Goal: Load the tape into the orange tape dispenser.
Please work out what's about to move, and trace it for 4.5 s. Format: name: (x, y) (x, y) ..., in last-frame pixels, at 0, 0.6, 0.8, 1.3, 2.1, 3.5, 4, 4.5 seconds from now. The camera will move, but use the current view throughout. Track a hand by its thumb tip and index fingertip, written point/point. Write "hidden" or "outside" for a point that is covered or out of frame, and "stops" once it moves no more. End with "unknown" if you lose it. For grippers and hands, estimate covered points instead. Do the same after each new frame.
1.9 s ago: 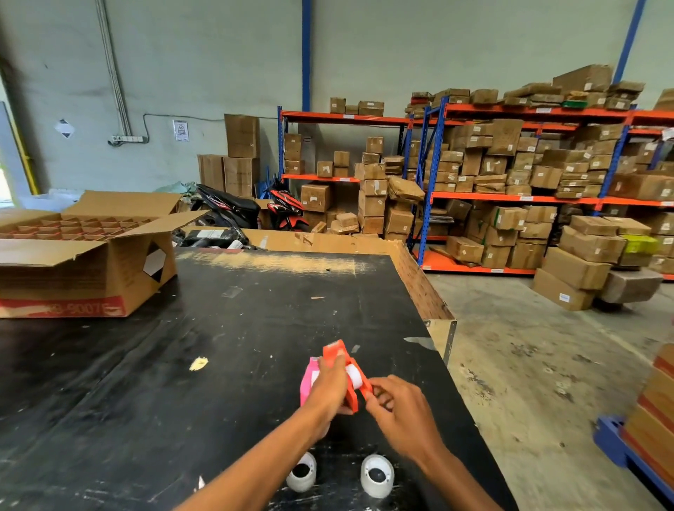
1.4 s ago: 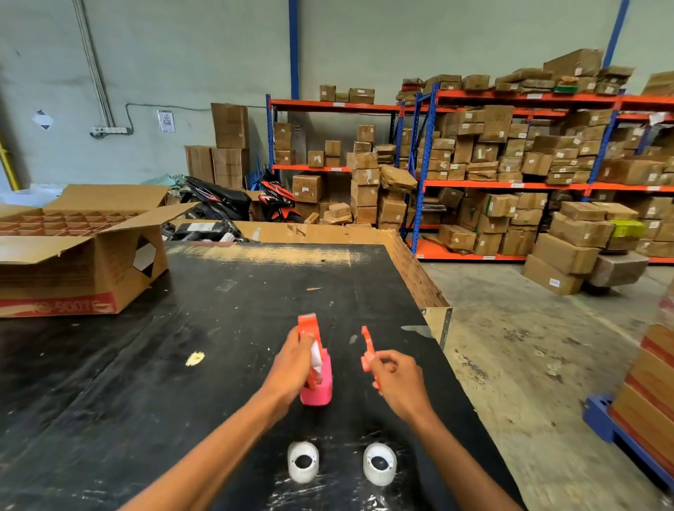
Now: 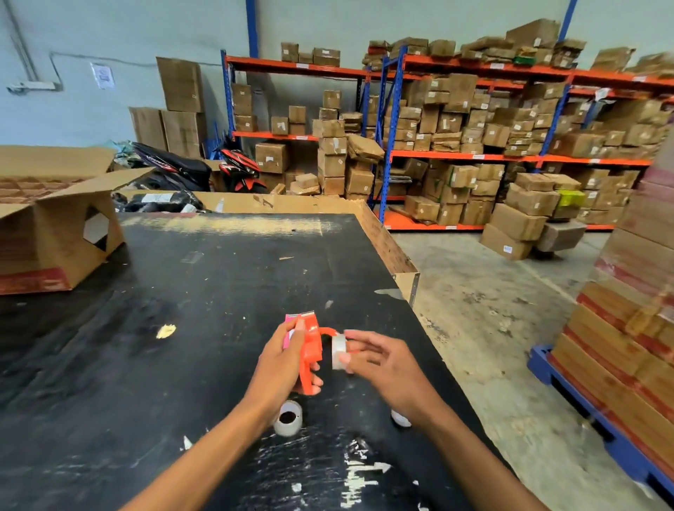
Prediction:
orange tape dispenser: (310, 351) (311, 349) (300, 350) (301, 344) (305, 330) (314, 343) (323, 341) (331, 346)
orange dispenser side cover: (330, 333) (330, 333) (339, 338) (321, 329) (309, 320) (321, 335) (323, 332) (337, 337)
clear tape roll: (339, 352) (309, 354) (298, 353) (302, 347) (304, 339) (314, 351) (320, 357) (328, 361)
left hand: (306, 318)/(318, 321) (301, 325)/(316, 330) (291, 324)/(303, 329) (292, 315)/(308, 317) (295, 305)/(310, 298) (307, 314)/(322, 301) (328, 323)/(326, 295) (335, 331)/(331, 300)
right hand: (339, 361)/(336, 337) (343, 325)/(340, 319) (341, 347)/(341, 353) (323, 341)/(316, 332) (313, 331)/(306, 308) (310, 322)/(317, 321) (321, 295)/(322, 301) (331, 303)/(331, 311)

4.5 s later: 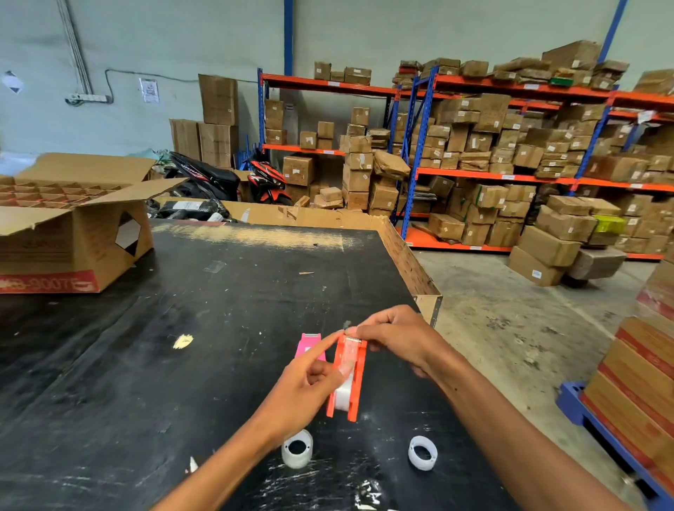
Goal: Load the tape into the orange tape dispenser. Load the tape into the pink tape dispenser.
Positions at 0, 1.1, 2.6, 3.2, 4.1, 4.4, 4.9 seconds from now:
orange tape dispenser: (348, 376) (361, 357) (352, 355) stops
orange dispenser side cover: (358, 379) (371, 363) hidden hidden hidden hidden hidden
clear tape roll: (343, 392) (361, 358) hidden (363, 357) stops
clear tape roll: (297, 449) (297, 449) (297, 449) (297, 449) (286, 397) (295, 390) (295, 384)
empty white tape core: hidden (311, 356) (326, 363) (344, 385) (344, 448) stops
left hand: (354, 361)/(350, 326) (354, 348)/(367, 357) (326, 347)/(333, 372) (317, 384)/(328, 382) (273, 402)/(282, 391) (280, 384)/(298, 384) (302, 382)/(302, 379)
right hand: (350, 329)/(350, 337) (374, 348)/(368, 365) (316, 377)/(317, 348) (337, 398)/(336, 376) (283, 416)/(285, 383) (291, 408)/(293, 372) (290, 403)/(284, 370)

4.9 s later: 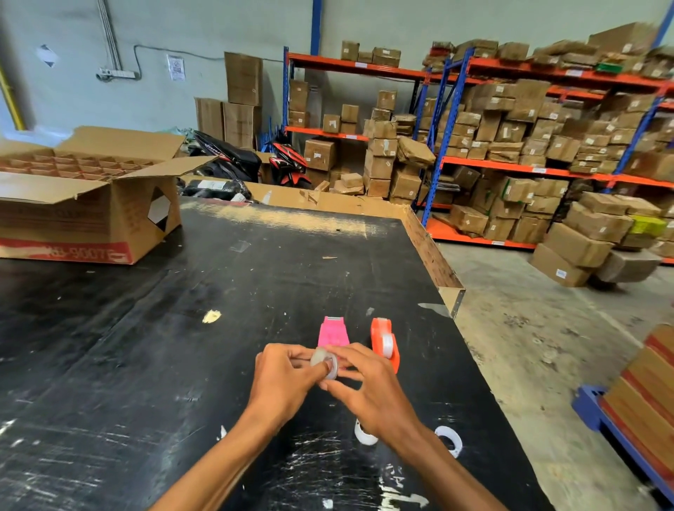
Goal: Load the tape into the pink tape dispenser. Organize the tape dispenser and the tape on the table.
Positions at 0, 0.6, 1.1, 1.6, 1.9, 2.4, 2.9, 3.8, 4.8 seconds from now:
clear tape roll: (323, 365) (338, 328) (334, 338) (333, 340) (335, 339) (335, 341) (335, 340) (341, 332) (339, 339)
empty white tape core: (448, 441) (448, 441) (448, 441) (448, 441) (448, 441) (448, 441) (448, 441) (448, 441) (384, 412)
empty white tape core: (365, 433) (365, 433) (365, 433) (365, 433) (365, 433) (365, 433) (365, 433) (365, 433) (312, 400)
left hand: (331, 363)/(331, 360) (319, 333)/(327, 325) (321, 336)/(328, 330) (319, 337)/(324, 329) (321, 338)/(327, 330) (318, 343)/(331, 328) (317, 342)/(337, 326) (346, 354)/(350, 342) (322, 409)/(319, 395)
right hand: (319, 383)/(315, 350) (330, 339)/(332, 325) (328, 340)/(327, 339) (331, 335)/(328, 316) (340, 324)/(332, 318) (340, 315)/(337, 310) (345, 317)/(336, 319) (412, 372)/(417, 364) (374, 426)/(375, 388)

